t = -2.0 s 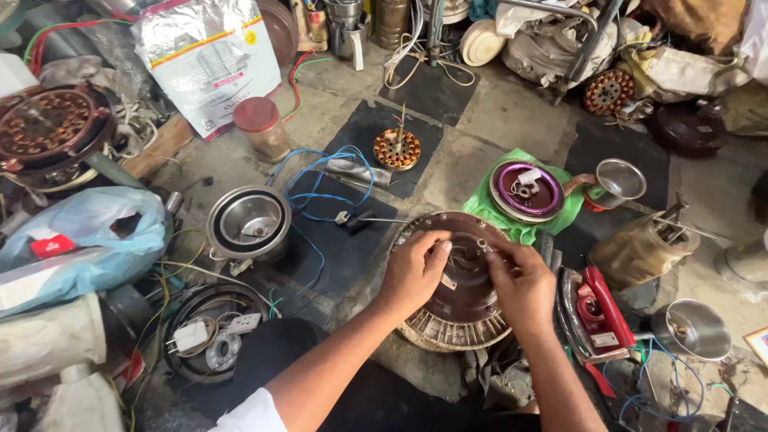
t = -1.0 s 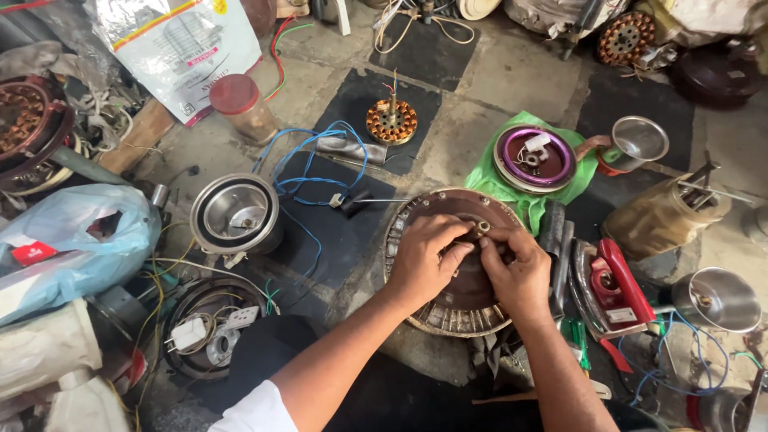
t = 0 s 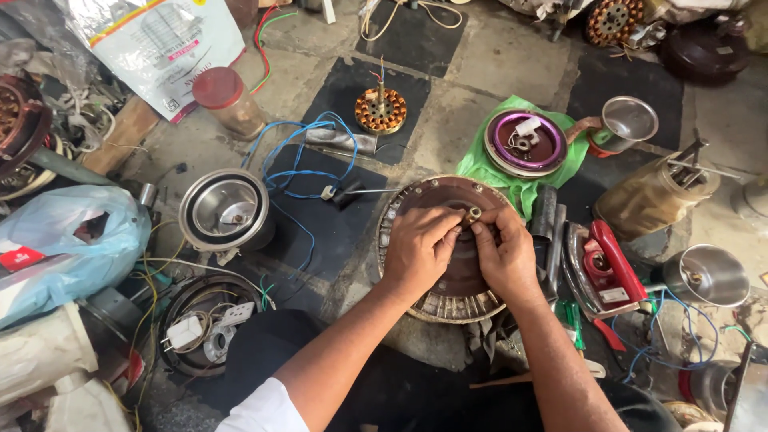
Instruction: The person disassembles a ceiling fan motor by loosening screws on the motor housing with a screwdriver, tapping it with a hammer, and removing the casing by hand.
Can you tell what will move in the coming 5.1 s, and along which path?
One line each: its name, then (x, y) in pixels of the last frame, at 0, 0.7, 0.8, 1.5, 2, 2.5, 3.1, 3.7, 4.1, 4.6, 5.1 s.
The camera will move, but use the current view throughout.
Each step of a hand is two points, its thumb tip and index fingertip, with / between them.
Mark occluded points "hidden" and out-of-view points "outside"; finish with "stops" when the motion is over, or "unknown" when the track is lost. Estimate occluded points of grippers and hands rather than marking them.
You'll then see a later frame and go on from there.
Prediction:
green-handled screwdriver with yellow sleeve: (572, 329) (572, 329) (572, 329) (572, 329) (572, 329) (572, 335) (656, 253) (561, 278) (523, 279) (531, 284) (532, 284)
left hand: (457, 230)/(462, 214) (459, 230)/(460, 217) (459, 230)/(460, 217) (458, 233)/(462, 217) (469, 233)/(457, 213) (469, 234)/(461, 220) (472, 225)/(465, 209) (472, 230)/(469, 215) (470, 229)/(471, 212) (468, 241)/(467, 223) (471, 237)/(467, 222)
right hand: (475, 225)/(482, 222) (476, 229)/(480, 223) (476, 229)/(480, 224) (480, 231)/(483, 227) (590, 245)/(590, 238) (574, 360)/(584, 322) (614, 250)/(623, 251) (589, 297)/(559, 264) (522, 288)/(515, 259) (530, 300)/(525, 272) (528, 299)/(525, 267)

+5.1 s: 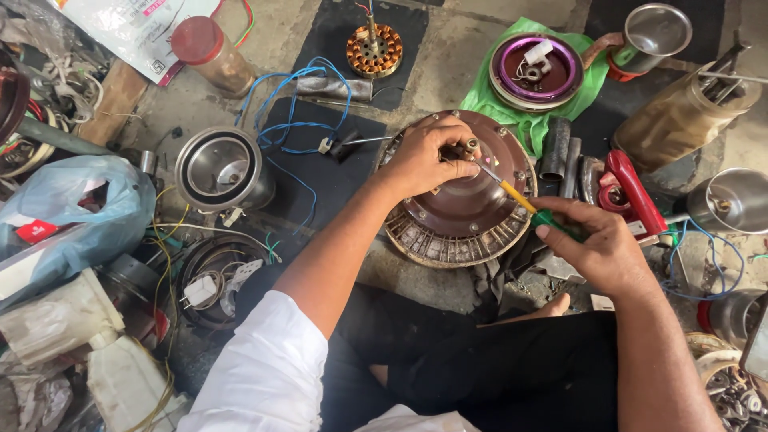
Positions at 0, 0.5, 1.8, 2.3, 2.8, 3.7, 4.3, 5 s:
green-handled screwdriver with yellow sleeve: (534, 212) (536, 200) (531, 177) (556, 196) (561, 210) (504, 208) (503, 210) (494, 180)
left hand: (476, 172)/(470, 155) (475, 172)/(471, 155) (468, 175)/(468, 147) (466, 171)/(467, 147) (460, 174)/(467, 145) stops
right hand: (539, 233)/(536, 201) (539, 222)/(536, 190) (517, 182)/(525, 166) (499, 180)/(507, 166) (489, 176)/(491, 162) (476, 163)/(480, 163) (476, 160)/(481, 160) (475, 161)/(481, 167)

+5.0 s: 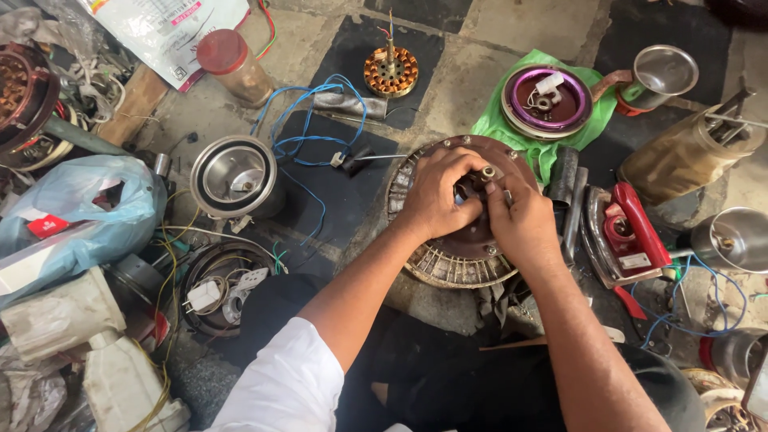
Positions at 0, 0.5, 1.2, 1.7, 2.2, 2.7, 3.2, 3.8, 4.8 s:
green-handled screwdriver with yellow sleeve: (512, 206) (600, 225) (634, 236) (598, 290) (543, 291) (542, 293) (553, 303) (547, 318) (544, 298)
left hand: (475, 202)/(484, 172) (437, 221)/(434, 181) (466, 284)/(465, 266) (464, 293)/(461, 281) (456, 287)/(459, 268) (457, 287)/(455, 271) (467, 288)/(459, 269) (467, 289)/(460, 271) (448, 291)/(457, 272)
right hand: (491, 186)/(496, 192) (667, 156)/(663, 168) (705, 205)/(681, 193) (620, 255)/(604, 256) (544, 294)/(543, 271) (518, 291)/(505, 280) (522, 301)/(511, 287) (513, 307)/(510, 297) (510, 297)/(505, 291)

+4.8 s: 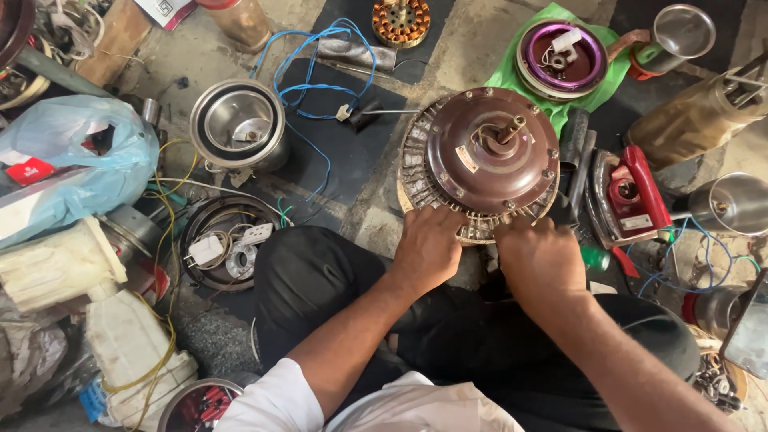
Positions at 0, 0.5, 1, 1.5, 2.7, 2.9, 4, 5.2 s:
green-handled screwdriver with yellow sleeve: (552, 246) (553, 220) (566, 236) (600, 195) (562, 165) (562, 167) (553, 178) (556, 177)
left hand: (454, 241)/(465, 222) (468, 244)/(471, 226) (408, 237)/(403, 227) (348, 180)/(339, 172) (440, 104)/(439, 89) (440, 104)/(439, 89) (437, 102)/(436, 98) (442, 102)/(439, 97)
right hand: (518, 245)/(513, 240) (531, 227)/(503, 222) (556, 238)/(557, 217) (591, 215)/(608, 184) (648, 114)/(609, 156) (644, 118)/(607, 158) (619, 142)/(576, 173) (639, 137)/(588, 178)

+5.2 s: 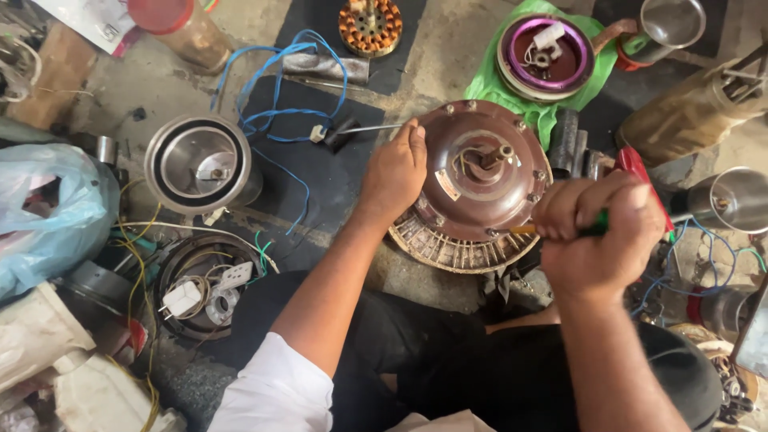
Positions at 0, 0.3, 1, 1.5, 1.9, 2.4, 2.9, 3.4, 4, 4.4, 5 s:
green-handled screwdriver with yellow sleeve: (554, 227) (557, 231) (550, 232) (542, 231) (547, 238) (551, 231) (538, 232) (572, 228) (630, 171) (615, 172) (617, 175)
left hand: (421, 127)/(419, 118) (421, 128)/(416, 117) (418, 129)/(414, 118) (417, 129)/(413, 121) (416, 130)/(414, 120) (417, 128)/(416, 117) (416, 130)/(414, 118) (408, 151)/(398, 125) (439, 203)/(427, 187) (442, 213)/(417, 206) (417, 145)/(411, 125)
right hand: (648, 188)/(590, 224) (661, 195)/(596, 222) (648, 193)/(588, 228) (623, 203)/(572, 233) (608, 235)/(575, 259) (638, 203)/(582, 227) (605, 213)/(544, 233) (691, 191)/(572, 222) outside/(693, 164) (766, 126)/(671, 155) (733, 126)/(651, 157)

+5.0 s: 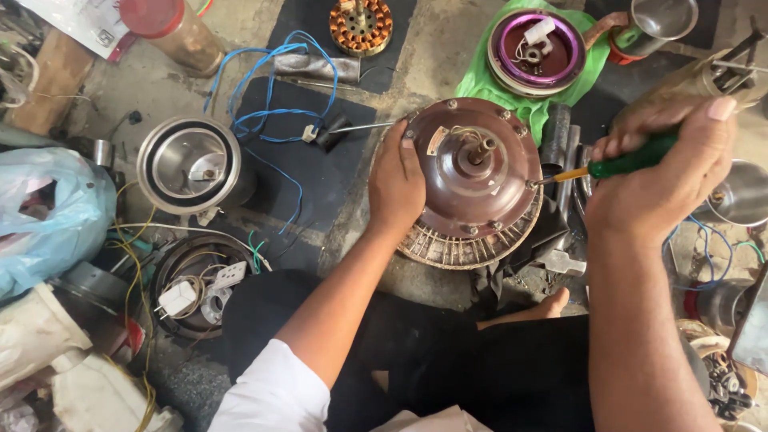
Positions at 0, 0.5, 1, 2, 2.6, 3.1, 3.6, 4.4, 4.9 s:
green-handled screwdriver with yellow sleeve: (602, 168) (583, 169) (600, 180) (600, 200) (606, 201) (603, 201) (602, 200) (605, 198) (643, 239)
left hand: (407, 141)/(402, 120) (410, 138)/(411, 118) (410, 138)/(410, 117) (416, 139)/(416, 114) (415, 139)/(415, 116) (417, 142)/(416, 116) (423, 138)/(423, 114) (415, 133)/(417, 111) (365, 107)/(365, 101)
right hand: (714, 118)/(636, 150) (692, 125)/(620, 165) (727, 156)/(645, 181) (733, 195)/(651, 203) (734, 200)/(659, 216) (735, 201)/(655, 215) (704, 186)/(641, 208) (737, 193)/(658, 215) (722, 243)/(665, 252)

